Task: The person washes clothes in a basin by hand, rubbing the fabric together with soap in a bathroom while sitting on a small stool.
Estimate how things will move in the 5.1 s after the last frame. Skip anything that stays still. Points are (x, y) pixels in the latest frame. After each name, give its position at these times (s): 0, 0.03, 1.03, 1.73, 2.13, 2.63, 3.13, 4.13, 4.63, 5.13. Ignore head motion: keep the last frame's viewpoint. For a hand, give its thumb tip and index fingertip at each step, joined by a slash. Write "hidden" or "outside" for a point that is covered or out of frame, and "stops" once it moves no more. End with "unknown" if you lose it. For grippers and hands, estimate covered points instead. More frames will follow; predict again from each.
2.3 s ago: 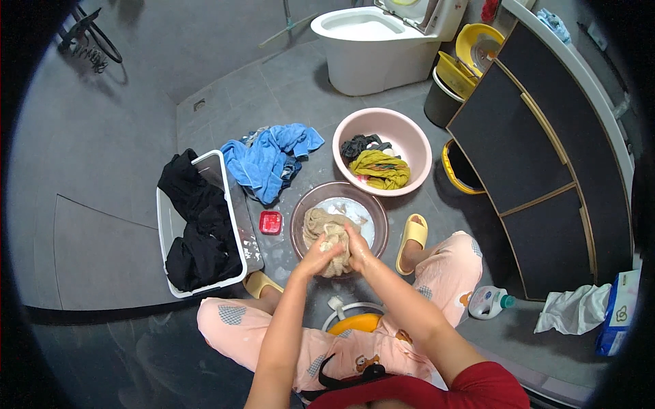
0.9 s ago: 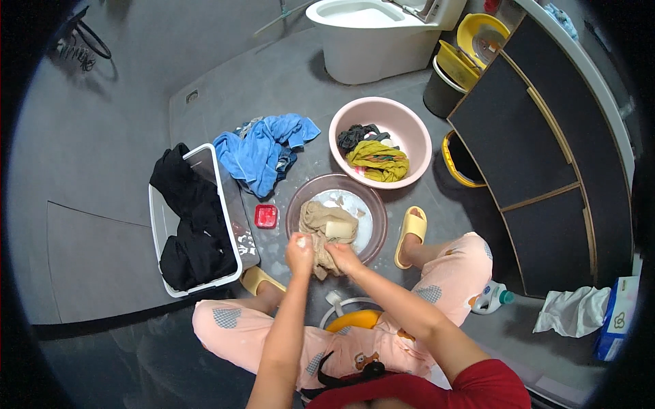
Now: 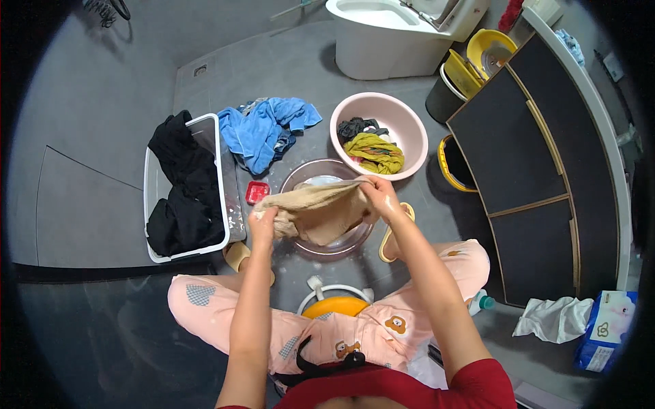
beige garment: (319, 211) (320, 211) (339, 226) (317, 206) (308, 209) (315, 210) (308, 210) (310, 210) (313, 202) (311, 203)
pale soap bar: hidden hidden hidden hidden (309, 242) (295, 220) (331, 206) hidden hidden hidden
left hand: (275, 208)/(274, 201) (284, 208)/(282, 201) (333, 221)/(339, 213) (302, 206)/(293, 196) (306, 221)/(307, 210) (304, 219)/(289, 207) (328, 224)/(316, 208) (307, 220)/(311, 214) (322, 220)/(328, 222) (315, 211)/(318, 220)
right hand: (362, 186)/(356, 185) (359, 190)/(353, 188) (382, 217)/(359, 216) (339, 208)/(322, 201) (336, 189)/(310, 197) (347, 197)/(316, 197) (342, 201)/(328, 202) (326, 217)/(320, 205) (331, 199)/(315, 205) (324, 214)/(310, 218)

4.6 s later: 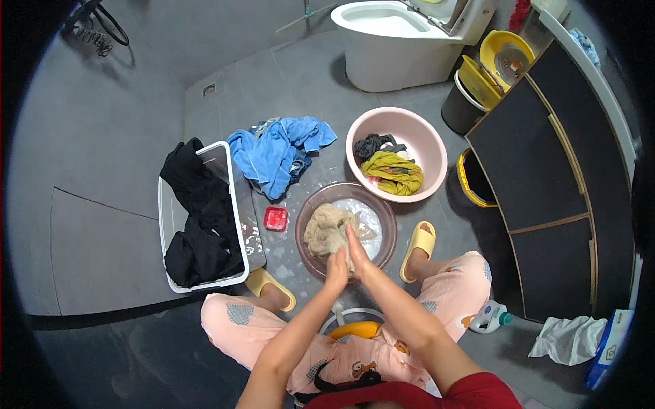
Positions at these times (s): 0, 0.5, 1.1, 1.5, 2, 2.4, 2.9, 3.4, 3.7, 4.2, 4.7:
left hand: (339, 248)/(345, 249) (331, 239)/(335, 247) (340, 240)/(338, 238) (338, 251)/(341, 242) (336, 238)/(333, 236) (313, 236)/(317, 233) (351, 254)/(344, 247) (324, 239)/(325, 234) (350, 256)/(348, 245) (318, 245)/(309, 236) (362, 252)/(360, 257)
right hand: (347, 227)/(330, 231) (340, 242)/(326, 245) (344, 231)/(326, 238) (349, 227)/(342, 227) (339, 238)/(326, 240) (334, 254)/(329, 251) (344, 241)/(329, 241) (334, 247)/(335, 238) (345, 230)/(331, 232) (361, 226)/(339, 227) (348, 235)/(332, 238)

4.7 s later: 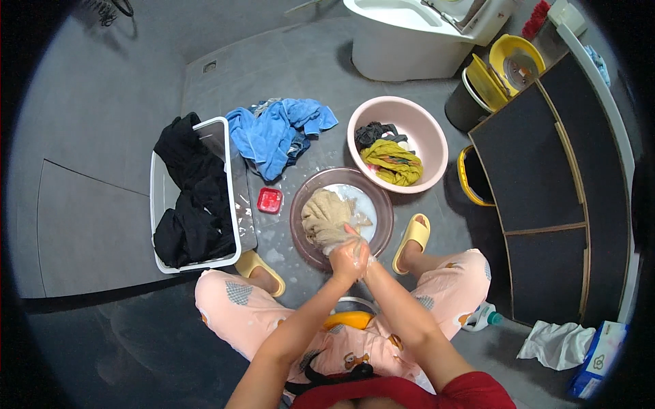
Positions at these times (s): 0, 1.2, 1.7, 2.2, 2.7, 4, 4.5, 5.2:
beige garment: (329, 220) (329, 225) (326, 221) (331, 226) (347, 225) (332, 230) (321, 221) (315, 220)
left hand: (359, 241)/(356, 245) (320, 227)/(322, 228) (339, 229)/(341, 220) (320, 222)/(319, 217) (342, 206)/(342, 190) (337, 215)/(334, 205) (343, 225)/(352, 222) (351, 221)/(346, 225)
right hand: (344, 222)/(328, 225) (348, 221)/(335, 224) (362, 211)/(360, 216) (364, 213)/(355, 215) (365, 191)/(354, 195) (347, 200)/(337, 200) (359, 191)/(350, 193) (342, 214)/(333, 218)

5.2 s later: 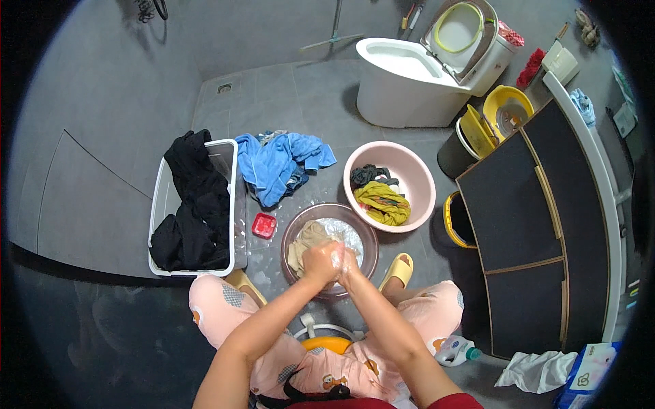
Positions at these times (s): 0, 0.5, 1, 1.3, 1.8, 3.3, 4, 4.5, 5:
beige garment: (310, 245) (319, 247) (317, 244) (313, 247) (315, 247) (316, 248) (314, 249) (311, 248) (332, 248)
left hand: (342, 249)/(338, 253) (340, 256)/(335, 240) (311, 226)/(306, 216) (337, 260)/(346, 250) (350, 259)/(344, 261) (354, 259)/(354, 247) (340, 244)/(336, 249) (339, 245)/(337, 251) (333, 274)/(331, 256)
right hand: (335, 243)/(326, 246) (353, 222)/(342, 227) (334, 245)/(332, 248) (349, 233)/(342, 238) (342, 242)/(335, 243) (353, 240)/(342, 238) (336, 251)/(328, 255) (343, 245)/(335, 248) (362, 237)/(353, 239)

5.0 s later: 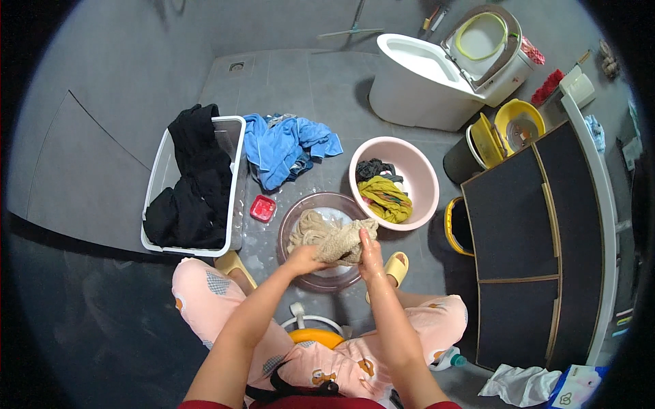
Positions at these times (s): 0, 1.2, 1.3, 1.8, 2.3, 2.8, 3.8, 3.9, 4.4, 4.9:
beige garment: (330, 238) (319, 239) (319, 240) (320, 240) (321, 237) (333, 242) (317, 234) (319, 238) (317, 237) (326, 243)
left hand: (328, 265)/(327, 246) (326, 234)/(316, 236) (324, 233)/(315, 232) (359, 267)/(350, 267) (343, 243)/(337, 246) (316, 208)/(329, 212) (350, 247)/(342, 244) (335, 235)/(330, 237) (335, 228)/(328, 231) (328, 222)/(327, 214)
right hand: (362, 230)/(352, 231) (332, 245)/(324, 248) (334, 245)/(325, 248) (345, 240)/(330, 237) (335, 247)/(327, 245) (322, 256)/(324, 247) (335, 243)/(326, 245) (336, 241)/(328, 243) (330, 248)/(325, 248) (335, 244)/(334, 237)

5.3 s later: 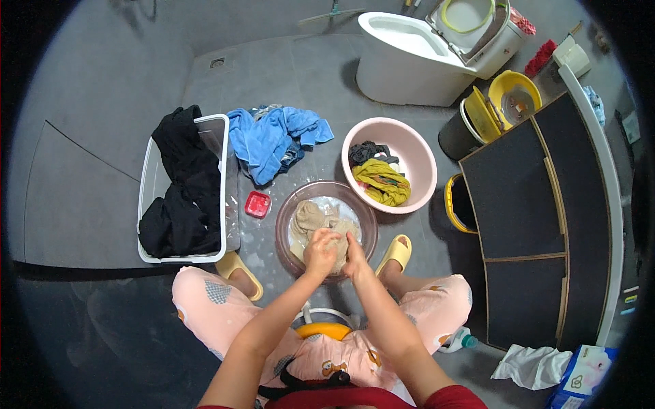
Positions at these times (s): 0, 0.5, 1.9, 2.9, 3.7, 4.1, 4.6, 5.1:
left hand: (335, 246)/(337, 237) (331, 229)/(326, 224) (359, 259)/(349, 256) (315, 222)/(316, 227) (344, 244)/(338, 246) (351, 257)/(345, 251) (350, 261)/(341, 257) (326, 234)/(323, 243)
right hand: (350, 228)/(334, 233) (339, 235)/(333, 229) (341, 226)/(330, 225) (330, 238)/(326, 230) (335, 232)/(325, 227) (345, 234)/(331, 231) (338, 231)/(324, 228) (334, 233)/(337, 228)

